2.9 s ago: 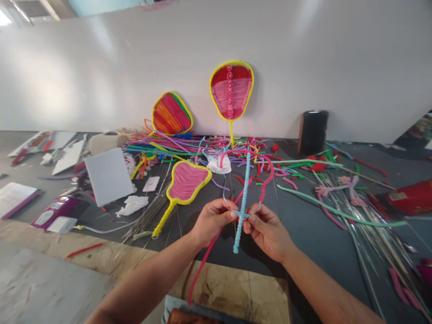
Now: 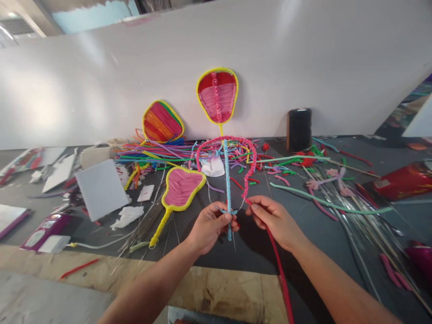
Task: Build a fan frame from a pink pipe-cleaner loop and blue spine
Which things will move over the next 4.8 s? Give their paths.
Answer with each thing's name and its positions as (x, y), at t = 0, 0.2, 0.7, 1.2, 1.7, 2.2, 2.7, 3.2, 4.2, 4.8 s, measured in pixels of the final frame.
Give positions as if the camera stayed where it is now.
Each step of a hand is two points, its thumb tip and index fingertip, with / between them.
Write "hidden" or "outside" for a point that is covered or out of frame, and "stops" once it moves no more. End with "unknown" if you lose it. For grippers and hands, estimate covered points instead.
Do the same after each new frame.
pink loop fan frame with blue spine: (228, 183) (231, 186) (238, 188) (234, 205) (236, 220) (239, 227) (241, 224) (245, 226) (247, 226) (249, 228)
long pink pipe cleaner: (278, 259) (276, 260) (275, 262) (282, 267) (292, 271) (312, 276) (304, 266) (310, 268) (314, 269) (315, 271)
left hand: (234, 215)/(228, 213) (237, 219)/(230, 217) (238, 232)/(235, 208) (194, 205)/(201, 205) (190, 194)/(198, 189) (247, 217)/(255, 216) (252, 210)/(252, 214) (253, 209)/(250, 214) (253, 204)/(252, 212) (251, 202)/(251, 214)
right hand: (251, 205)/(245, 203) (251, 205)/(247, 204) (253, 203)/(251, 211) (250, 212)/(257, 219) (254, 220)/(260, 226) (257, 224)/(259, 230) (257, 213)/(258, 224) (257, 213)/(259, 222) (259, 211)/(259, 217) (259, 212)/(261, 221)

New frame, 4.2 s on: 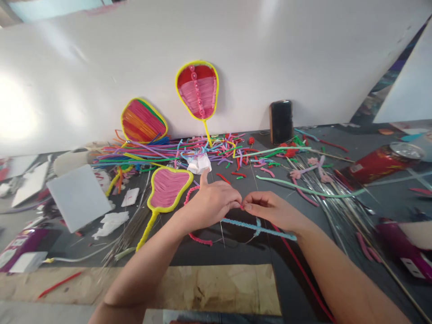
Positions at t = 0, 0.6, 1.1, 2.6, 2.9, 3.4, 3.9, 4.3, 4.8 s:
pink loop fan frame with blue spine: (232, 222) (233, 224) (236, 211) (235, 206) (232, 207) (232, 176) (207, 201) (204, 201) (204, 202)
long pink pipe cleaner: (294, 257) (295, 259) (292, 261) (293, 260) (292, 258) (312, 286) (281, 231) (280, 229) (227, 216)
left hand: (237, 200)/(237, 208) (234, 198)/(236, 210) (239, 193)/(243, 196) (227, 195)/(232, 199) (228, 196)/(230, 200) (237, 200)/(236, 192) (221, 214)/(220, 215) stops
right hand: (243, 206)/(244, 212) (242, 207)/(246, 216) (246, 198)/(252, 209) (241, 206)/(238, 210) (238, 206)/(234, 209) (253, 196)/(246, 195) (229, 216)/(223, 216) (227, 217)/(226, 221) (232, 214)/(225, 214)

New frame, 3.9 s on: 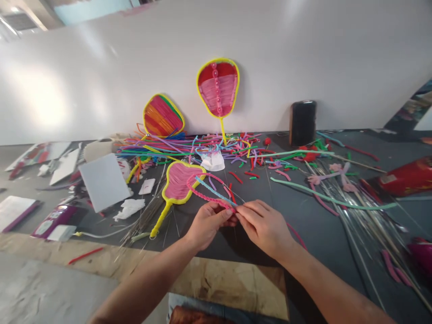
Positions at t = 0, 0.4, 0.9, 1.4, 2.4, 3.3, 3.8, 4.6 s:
pink loop fan frame with blue spine: (220, 196) (217, 196) (217, 197) (216, 198) (213, 202) stops
long pink pipe cleaner: (296, 234) (295, 232) (239, 212) (238, 213) (238, 216) (233, 217) (297, 232) (294, 230)
left hand: (233, 210)/(232, 211) (233, 211)/(232, 212) (234, 213)/(232, 214) (234, 215)/(232, 215) (234, 221)/(232, 218) (231, 214)/(226, 216) stops
right hand: (241, 213)/(235, 212) (239, 214)/(237, 218) (245, 211)/(237, 210) (245, 209)/(236, 208) (245, 213)/(243, 216) (241, 221)/(238, 221) (240, 216)/(239, 217) (239, 216)/(236, 214)

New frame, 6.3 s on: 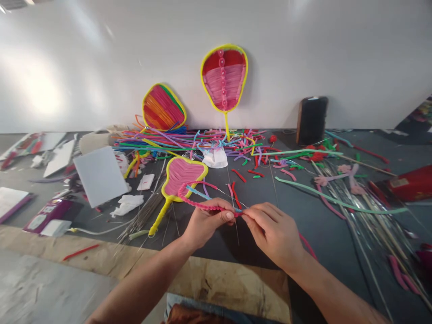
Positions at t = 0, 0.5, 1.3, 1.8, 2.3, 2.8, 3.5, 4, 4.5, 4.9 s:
pink loop fan frame with blue spine: (213, 200) (214, 200) (213, 201) (209, 200) (210, 203) (227, 209) (229, 200) stops
long pink pipe cleaner: (305, 242) (305, 243) (308, 242) (304, 255) (244, 272) (246, 297) (264, 281) (257, 277) (250, 278) (251, 276)
left hand: (234, 214)/(233, 213) (240, 216)/(234, 215) (242, 218)/(237, 220) (233, 211)/(234, 216) (208, 198)/(207, 201) (235, 217)/(233, 217) (244, 229)/(240, 213) (244, 220)/(238, 215) (246, 228)/(241, 221) (241, 217)/(234, 223)
right hand: (247, 215)/(243, 216) (247, 213)/(245, 215) (247, 211)/(247, 215) (244, 227)/(233, 219) (308, 229)/(289, 221) (254, 217)/(249, 216) (246, 222)/(246, 231) (246, 221)/(245, 232) (241, 233)/(239, 240) (240, 227)/(246, 233)

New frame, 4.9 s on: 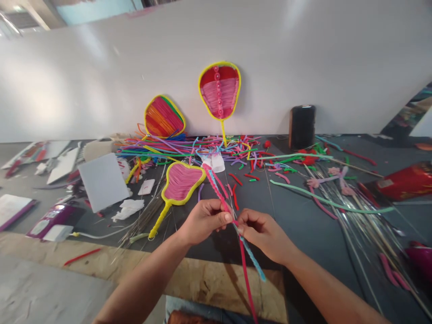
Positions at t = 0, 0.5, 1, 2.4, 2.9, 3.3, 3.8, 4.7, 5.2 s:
pink loop fan frame with blue spine: (227, 203) (235, 207) (229, 204) (213, 199) (220, 202) (230, 202) stops
long pink pipe cleaner: (246, 272) (239, 250) (258, 228) (229, 216) (238, 210) (241, 196) (254, 200) (251, 201) (251, 201)
left hand: (236, 216)/(230, 223) (239, 215)/(230, 223) (238, 214)/(229, 222) (208, 196)/(208, 202) (216, 199)/(216, 204) (233, 207)/(231, 215) (237, 220)/(235, 212) (233, 207)/(229, 211) (233, 209)/(233, 211)
right hand: (236, 227)/(242, 233) (255, 213)/(253, 207) (253, 227)/(247, 221) (241, 223)/(233, 221) (258, 205)/(254, 206) (238, 228)/(238, 235) (241, 224)/(239, 230) stops

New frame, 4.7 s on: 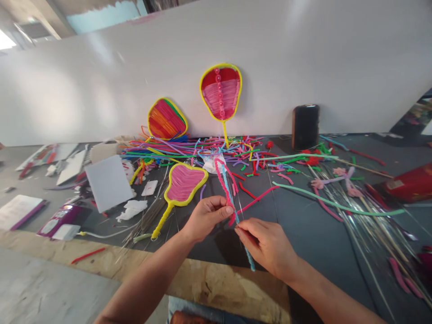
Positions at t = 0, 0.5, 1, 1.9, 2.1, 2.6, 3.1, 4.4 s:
pink loop fan frame with blue spine: (232, 200) (233, 200) (236, 200) (238, 200) (243, 200) (247, 195) (257, 200) (252, 205)
long pink pipe cleaner: (252, 202) (252, 203) (257, 200) (250, 189) (258, 191) (276, 188) (277, 205) (262, 205)
left hand: (234, 208)/(231, 212) (234, 210)/(234, 212) (238, 215)/(235, 218) (235, 209)/(234, 214) (237, 211)/(238, 213) (237, 210)/(234, 213) (245, 222)/(240, 225) (249, 226)/(244, 224)
right hand: (240, 230)/(237, 235) (241, 228)/(238, 232) (241, 227)/(238, 232) (242, 226)/(240, 230) (241, 225)/(241, 231) (250, 214)/(243, 210) (250, 217)/(243, 219) (255, 219)/(244, 221)

